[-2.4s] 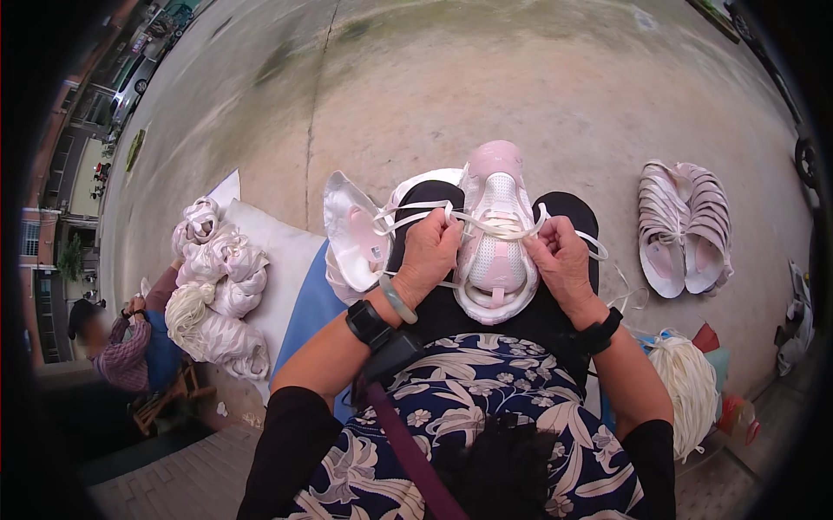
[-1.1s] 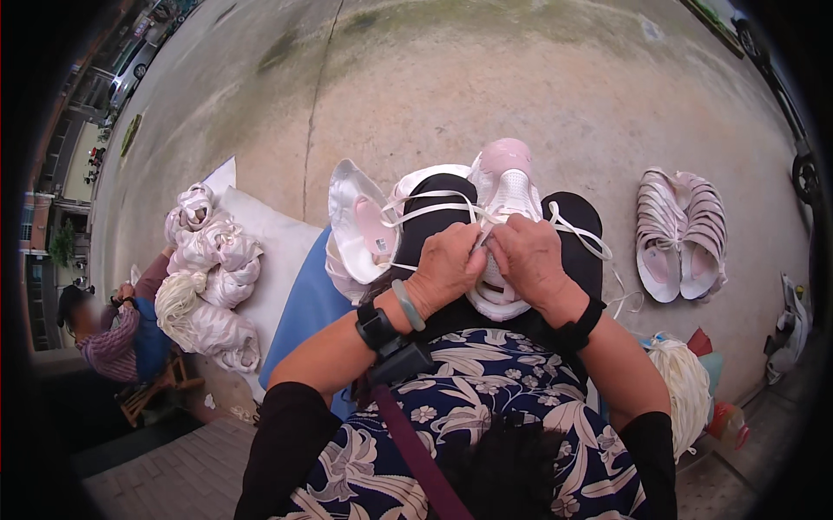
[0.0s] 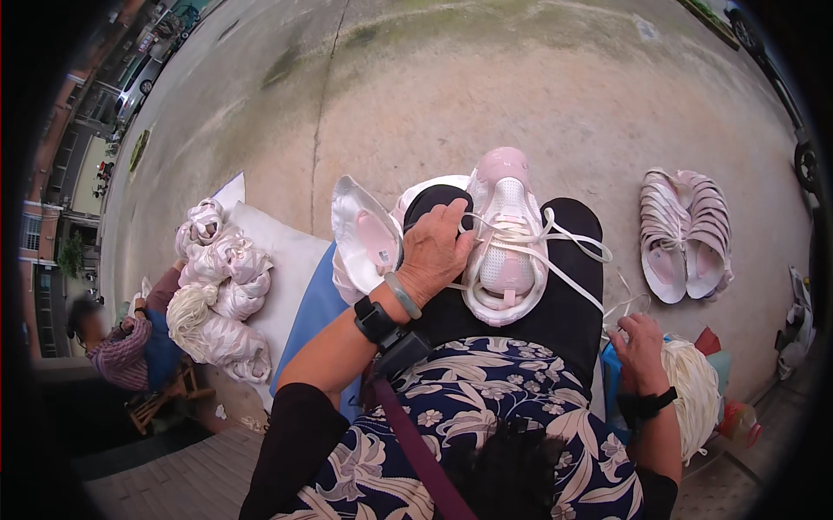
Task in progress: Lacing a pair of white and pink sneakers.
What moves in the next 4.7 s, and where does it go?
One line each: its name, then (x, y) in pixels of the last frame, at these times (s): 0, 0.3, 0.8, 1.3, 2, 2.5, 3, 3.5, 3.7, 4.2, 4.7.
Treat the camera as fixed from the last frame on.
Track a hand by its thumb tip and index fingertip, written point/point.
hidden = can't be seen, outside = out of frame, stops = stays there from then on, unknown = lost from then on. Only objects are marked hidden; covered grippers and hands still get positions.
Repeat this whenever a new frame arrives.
white shoelace: (509, 233) (510, 232) (511, 232) (513, 232) (528, 229) (530, 228) (515, 238) (509, 236) (509, 235) (515, 238) (521, 238)
left hand: (469, 232)/(464, 206) (466, 216)/(464, 212) (486, 229)/(487, 225) (486, 243)/(485, 227) (520, 254)/(519, 246) (523, 246)/(522, 237) (369, 249)/(368, 246) (413, 255)/(412, 247) (469, 246)/(469, 236) (491, 256)/(482, 251) (498, 253)/(492, 248)
right hand: (618, 333)/(622, 330) (579, 292)/(583, 276) (563, 265)/(561, 264) (577, 302)/(582, 289) (529, 270)/(545, 232) (533, 257)/(538, 232) (537, 270)/(552, 244) (536, 263)/(549, 244) (545, 244)/(547, 234) (528, 261)/(538, 249) (537, 264)/(543, 239)

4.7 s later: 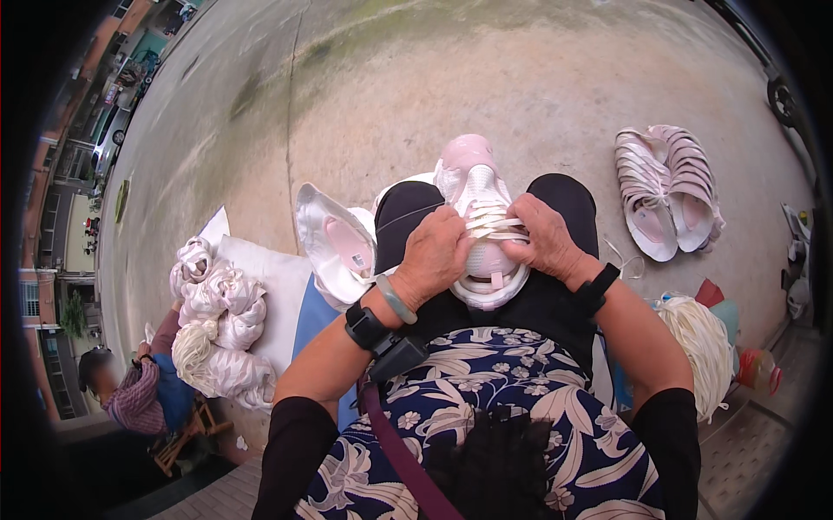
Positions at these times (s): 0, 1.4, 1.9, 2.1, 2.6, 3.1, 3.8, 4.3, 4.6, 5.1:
white and pink sneaker: (480, 220) (470, 220) (473, 218) (476, 217) (474, 216) (475, 216) (465, 229) (459, 237) (470, 238) (474, 224)
white shoelace: (488, 221) (471, 223) (488, 224) (508, 225) (502, 227) (497, 238) (468, 224) (463, 228) (477, 229) (475, 218)
left hand: (467, 239)/(461, 235) (385, 231)/(386, 231) (467, 220)/(470, 212) (487, 236)/(495, 231) (478, 235)/(487, 222) (490, 252)/(479, 251) (199, 115)/(217, 127) (150, 168)/(161, 164) (162, 172)/(177, 165) (434, 227)/(435, 226)
right hand: (510, 244)/(512, 218) (508, 236)/(507, 218) (636, 133)/(609, 109) (720, 144)/(707, 113) (747, 157)/(746, 140) (696, 140)/(685, 139) (707, 93)/(701, 90) (721, 62)/(710, 57) (731, 69)/(722, 60) (603, 140)/(604, 142)

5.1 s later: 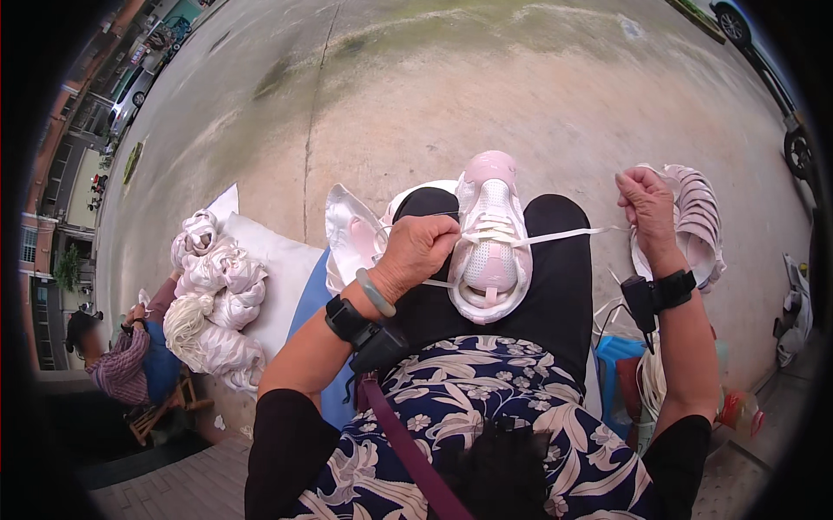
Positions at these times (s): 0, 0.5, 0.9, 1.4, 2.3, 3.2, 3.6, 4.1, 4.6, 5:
left hand: (452, 234)/(452, 233) (473, 259)/(474, 245) (479, 259)/(482, 253) (483, 253)/(485, 246) (480, 255)/(476, 248) (473, 265)/(462, 251) (468, 254)/(466, 240) (476, 263)/(481, 249) stops
right hand: (621, 173)/(622, 175) (550, 226)/(542, 219) (509, 266)/(510, 251) (511, 257)/(510, 248) (585, 281)/(589, 279) (595, 294)/(605, 300) (611, 262)/(608, 257) (513, 260)/(514, 253) (517, 262)/(518, 254) (507, 257)/(508, 250)

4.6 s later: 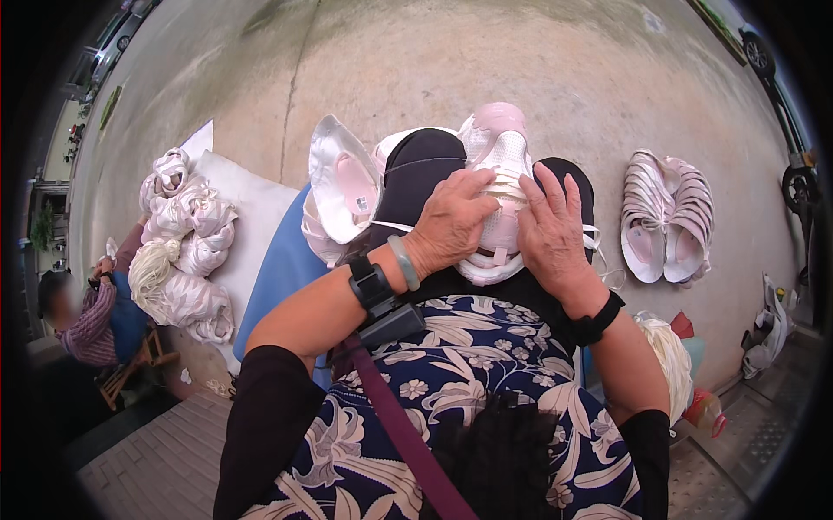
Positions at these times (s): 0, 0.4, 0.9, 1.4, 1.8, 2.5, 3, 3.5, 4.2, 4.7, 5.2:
left hand: (481, 214)/(494, 203) (477, 215)/(492, 203) (476, 214)/(493, 199) (492, 202)/(491, 195) (303, 169)/(301, 168) (391, 182)/(400, 173) (353, 214)/(360, 208) (345, 207)/(347, 201) (265, 186)/(266, 177) (248, 197)/(249, 193) (227, 185)/(224, 186)
right hand: (526, 224)/(528, 215) (516, 217)/(519, 209) (525, 218)/(524, 207) (525, 211)/(522, 200) (556, 196)/(556, 188) (541, 212)/(545, 200) (583, 250)/(584, 231) unknown

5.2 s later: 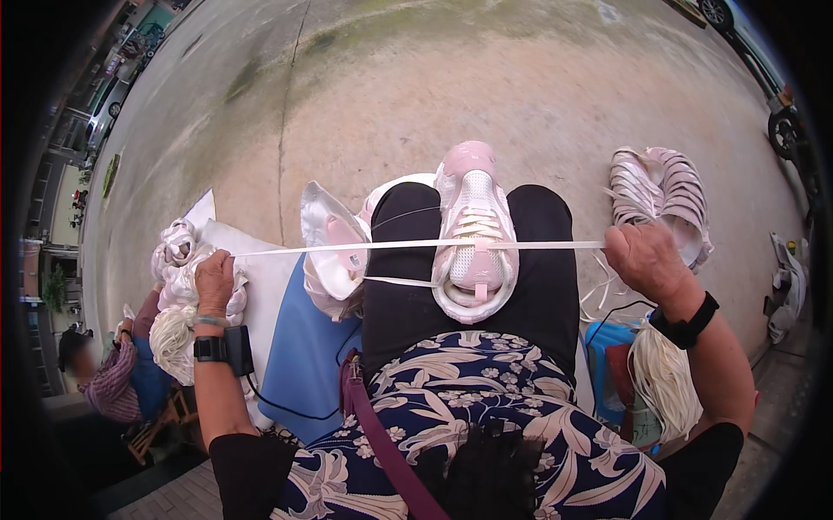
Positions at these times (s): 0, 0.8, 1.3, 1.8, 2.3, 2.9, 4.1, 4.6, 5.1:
left hand: (231, 257)/(229, 257) (322, 276)/(316, 296) (434, 248)/(436, 258) (430, 236)/(432, 245) (438, 237)/(439, 245) (441, 243)/(427, 253) (487, 257)/(495, 251) (453, 293)/(448, 296) (401, 310)/(397, 303)
right hand: (617, 248)/(614, 241) (632, 254)/(629, 275) (534, 280)/(526, 300) (530, 228)/(517, 235) (539, 235)/(526, 243) (512, 241)/(510, 238) (500, 246)/(509, 250) (531, 218)/(528, 218) (535, 226)/(530, 221)

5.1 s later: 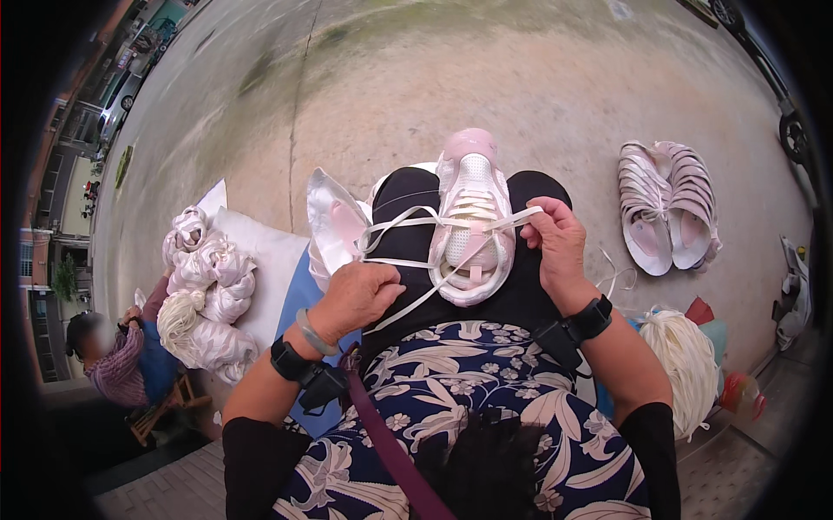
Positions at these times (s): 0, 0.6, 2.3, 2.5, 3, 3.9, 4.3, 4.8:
left hand: (398, 289)/(395, 282) (450, 245)/(443, 229) (443, 199)/(451, 212) (443, 251)/(427, 247) (426, 266)/(427, 262) (478, 245)/(482, 237) (455, 209)/(467, 186) (364, 236)/(364, 234)
right hand: (533, 209)/(529, 204) (464, 243)/(467, 240) (520, 283)/(520, 264) (525, 273)/(525, 273) (535, 277)/(539, 259) (506, 338)/(508, 333) (571, 287)/(575, 283) (612, 269)/(616, 267)

